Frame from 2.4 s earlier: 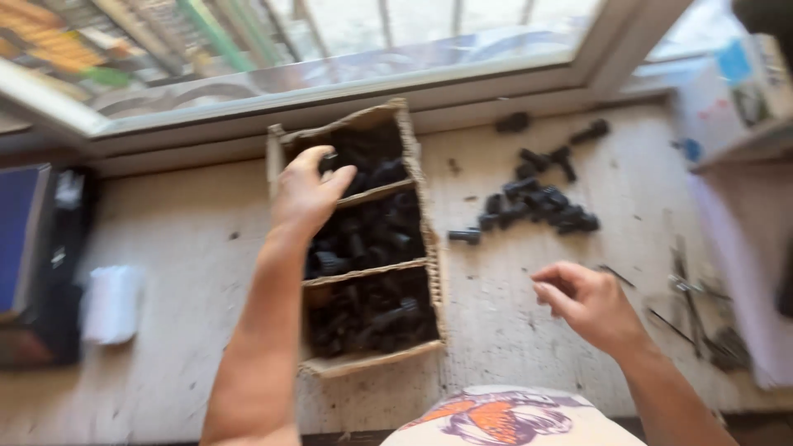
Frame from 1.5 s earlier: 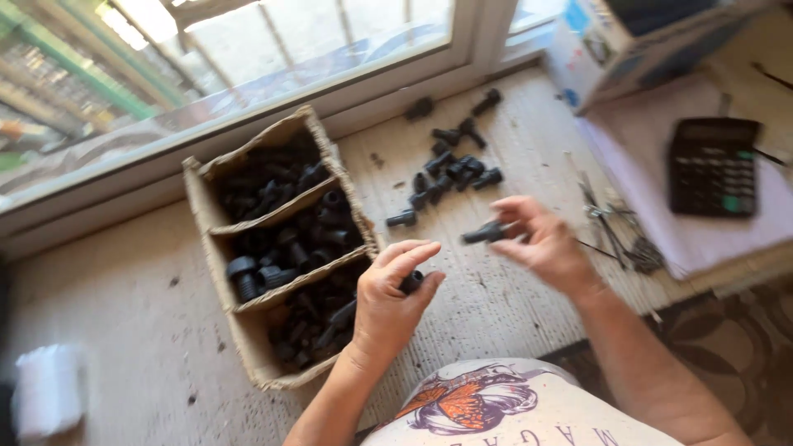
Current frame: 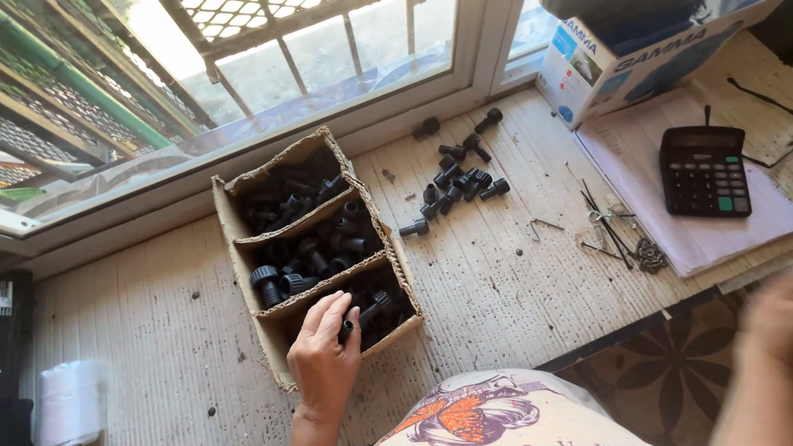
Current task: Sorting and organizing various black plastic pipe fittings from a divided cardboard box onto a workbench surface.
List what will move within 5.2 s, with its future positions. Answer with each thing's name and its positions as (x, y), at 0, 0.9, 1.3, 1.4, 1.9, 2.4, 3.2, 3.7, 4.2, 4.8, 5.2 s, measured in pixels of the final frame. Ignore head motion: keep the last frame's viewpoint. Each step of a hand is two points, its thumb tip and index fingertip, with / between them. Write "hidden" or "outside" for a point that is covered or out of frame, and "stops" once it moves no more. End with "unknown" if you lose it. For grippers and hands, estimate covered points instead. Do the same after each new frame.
black pipe fitting: (347, 330) (307, 342) (294, 347) (292, 347) (269, 354) (275, 332) (327, 303) (288, 346) (344, 324) (349, 323) (343, 332)
black pipe fitting: hidden (429, 232) (376, 245) (359, 218) (316, 210) (363, 324) (366, 310) (366, 310) hidden hidden hidden
black pipe fitting: (415, 228) (415, 228) (415, 228) (415, 228) (415, 228) (415, 228) (415, 228) (412, 229) (382, 279) hidden hidden
black pipe fitting: (494, 190) (494, 190) (494, 190) (494, 190) (494, 190) (494, 190) (494, 190) (494, 190) (494, 190) (494, 190) (444, 209)
left hand: (352, 309)/(347, 295) (313, 319)/(312, 308) (303, 320)/(303, 314) (302, 320)/(302, 313) (226, 360)/(258, 308) (288, 335)/(273, 314) (341, 314)/(318, 283) (299, 314)/(320, 344) (365, 300)/(345, 270) (366, 308)/(348, 288) (367, 309)/(343, 284)
right hand: (774, 255)/(752, 283) (447, 227)/(429, 214) (386, 249)/(376, 229) (368, 230)/(361, 206) (330, 213)/(318, 197) (387, 318)/(364, 315) (433, 236)/(430, 232) (428, 233)/(416, 224) (395, 288)/(383, 245) (487, 196)/(482, 156) (449, 223)/(442, 194)

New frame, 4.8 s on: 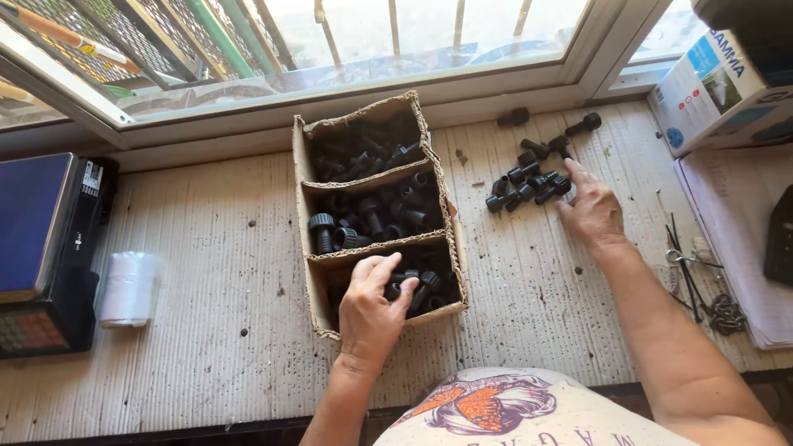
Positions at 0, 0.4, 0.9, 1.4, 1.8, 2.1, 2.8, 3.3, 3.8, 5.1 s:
black pipe fitting: (393, 291) (389, 299) (392, 298) (385, 298) (366, 297) (365, 298) (357, 298) (335, 301) (339, 303) (367, 306)
black pipe fitting: (554, 188) (519, 206) (417, 275) (417, 275) (417, 275) hidden hidden hidden hidden hidden
black pipe fitting: hidden hidden hidden (562, 195) (457, 235) (430, 277) hidden hidden hidden hidden
black pipe fitting: hidden hidden hidden hidden hidden (515, 247) (479, 251) (401, 265) (410, 266) hidden
black pipe fitting: hidden hidden hidden hidden hidden (498, 204) (498, 204) (498, 204) hidden (559, 208)
left hand: (413, 283)/(401, 258) (417, 283)/(401, 253) (411, 288)/(408, 271) (403, 280)/(398, 269) (382, 273)/(382, 264) (381, 274)/(382, 268) (372, 272)/(375, 268) (348, 275)/(352, 268) (352, 273)/(356, 267) (376, 313)/(367, 288)
right hand: (560, 205)/(567, 162) (520, 222)/(522, 190) (520, 193)/(513, 180) (555, 200)/(556, 182) (466, 247)/(466, 219) (434, 282)/(419, 260) (475, 271)/(468, 247) (417, 273)/(409, 252) (478, 208)/(474, 190) (560, 216)/(565, 201)

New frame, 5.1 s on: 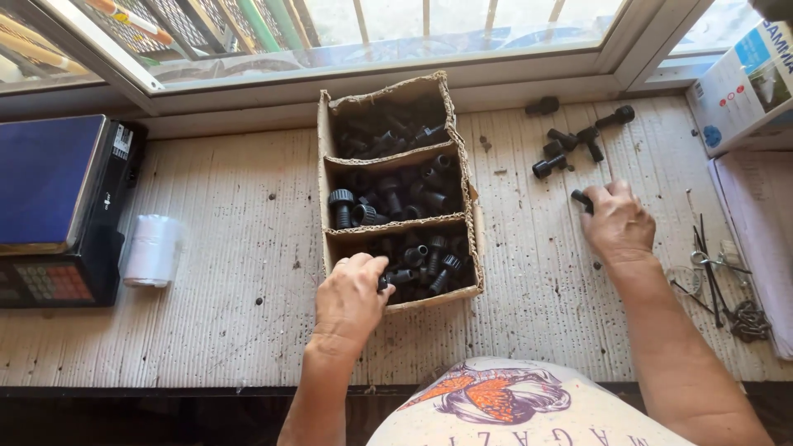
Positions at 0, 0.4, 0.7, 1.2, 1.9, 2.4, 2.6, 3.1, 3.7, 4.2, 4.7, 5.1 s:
black pipe fitting: (382, 284) (393, 271) (351, 259) (370, 260) (402, 264) (367, 271) (368, 271) (373, 270) (386, 266) (372, 280) (363, 272) (390, 271)
black pipe fitting: (582, 201) (510, 215) (378, 243) hidden hidden hidden hidden hidden hidden hidden hidden hidden
black pipe fitting: (549, 166) (549, 166) (549, 166) (549, 166) (499, 190) (382, 253) hidden hidden hidden hidden hidden hidden
black pipe fitting: (591, 141) (591, 141) (591, 141) (591, 141) (591, 141) (591, 141) (591, 141) (588, 144) (414, 243) (391, 268) hidden hidden
black pipe fitting: (554, 149) (554, 149) (554, 149) (554, 149) (554, 149) (554, 149) (554, 149) (554, 149) (554, 149) (554, 149) (528, 157) (422, 252)
left hand: (390, 291)/(383, 267) (424, 262)/(412, 226) (378, 249)/(369, 228) (383, 259)/(375, 236) (432, 249)/(422, 217) (372, 272)/(370, 260) (381, 281)/(375, 283) (387, 255)/(385, 243) (414, 251)/(401, 218) (397, 279)/(378, 253) (388, 255)/(377, 229) (425, 254)/(418, 223)
right hand: (583, 209)/(590, 194) (511, 234)/(515, 204) (469, 244)/(463, 213) (596, 175)/(592, 165) (497, 207)/(501, 172) (510, 205)/(500, 190) (553, 179)/(550, 168) (588, 163)/(610, 138) (437, 252)/(438, 219) (556, 173)/(555, 162) (539, 175)/(535, 168) (452, 255)/(444, 231)

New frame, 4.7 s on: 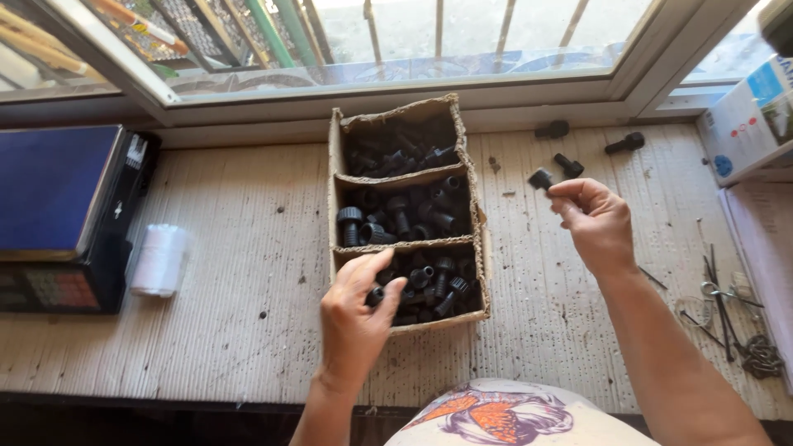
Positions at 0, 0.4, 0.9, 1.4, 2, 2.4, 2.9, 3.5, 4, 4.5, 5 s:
black pipe fitting: (374, 296) (403, 298) (371, 294) (360, 294) (362, 292) (368, 291) (365, 288) (404, 286) (391, 317) (354, 290) (361, 307)
black pipe fitting: (543, 182) (436, 278) (391, 278) hidden hidden hidden hidden hidden hidden hidden hidden
black pipe fitting: (569, 165) (569, 165) (569, 165) (557, 180) (401, 264) (389, 261) hidden hidden hidden hidden hidden
black pipe fitting: (626, 144) (626, 144) (626, 144) (626, 144) (626, 144) (626, 144) (619, 149) (437, 262) hidden hidden hidden
black pipe fitting: (551, 130) (551, 130) (551, 130) (551, 130) (551, 130) (551, 130) (551, 130) (551, 130) (551, 130) (551, 139) (468, 220)
left hand: (401, 279)/(390, 252) (439, 282)/(433, 250) (392, 289)/(379, 260) (384, 275)/(379, 257) (398, 278)/(393, 257) (388, 275)/(373, 253) (381, 265)/(378, 257) (437, 267)/(426, 238) (409, 318)/(404, 285) (376, 270)/(374, 260) (357, 263)/(375, 256)
right hand: (554, 200)/(550, 193) (465, 281)/(458, 256) (590, 180)/(587, 170) (546, 186)/(545, 169) (465, 267)/(458, 212) (542, 210)/(538, 204) (642, 162)/(633, 134) (448, 271)/(443, 230) (542, 185)/(542, 171) (578, 150)/(563, 135) (471, 235)/(469, 204)

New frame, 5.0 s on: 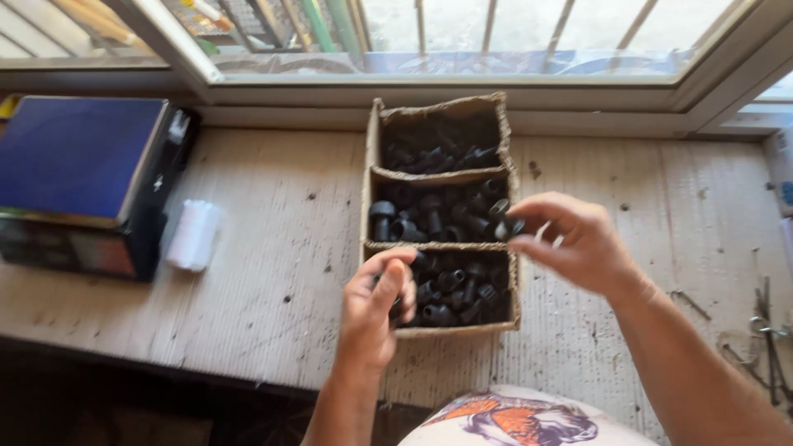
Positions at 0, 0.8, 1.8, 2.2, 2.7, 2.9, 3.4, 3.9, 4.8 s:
black pipe fitting: (394, 307) (421, 287) (401, 229) (372, 200) (396, 192) (398, 197) (391, 206) (404, 209) (345, 262)
black pipe fitting: (512, 228) (477, 265) (439, 222) (407, 189) (432, 178) (434, 178) (423, 187) (429, 184) hidden
black barbed hose fitting: hidden hidden hidden hidden (471, 150) (472, 157) (467, 145) (441, 151) (441, 151)
left hand: (395, 262)/(412, 256) (439, 283)/(440, 271) (432, 224)/(423, 207) (403, 191)/(390, 180) (424, 181)/(414, 170) (429, 184)/(418, 175) (408, 188)/(407, 185) (357, 186)/(404, 181) (378, 263)/(353, 250)
right hand: (513, 244)/(514, 212) (491, 289)/(484, 260) (474, 197)/(472, 187) (438, 165)/(427, 152) (480, 165)/(462, 150) (476, 171)/(464, 158) (470, 158)/(471, 136) (438, 193)/(442, 176) (490, 196)/(511, 189)

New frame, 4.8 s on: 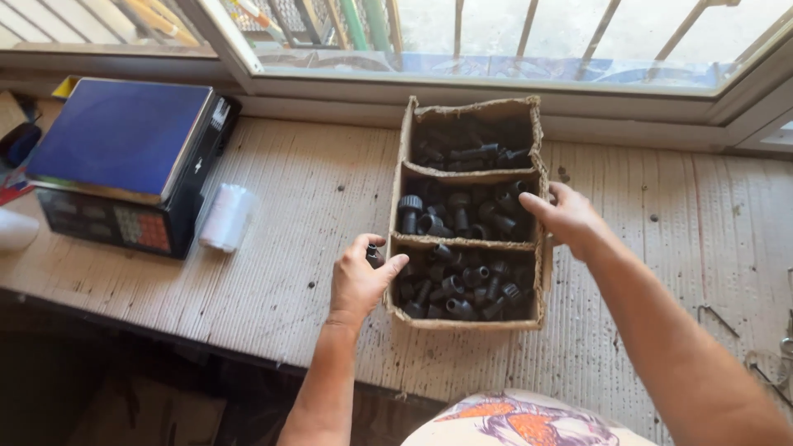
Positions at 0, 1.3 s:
divided cardboard box: (468, 213) (469, 300)
black barbed hose fitting: (475, 154) (516, 269)
left hand: (404, 258)/(381, 244) (355, 367)/(366, 357)
right hand: (518, 200)/(539, 195) (602, 214)/(584, 242)

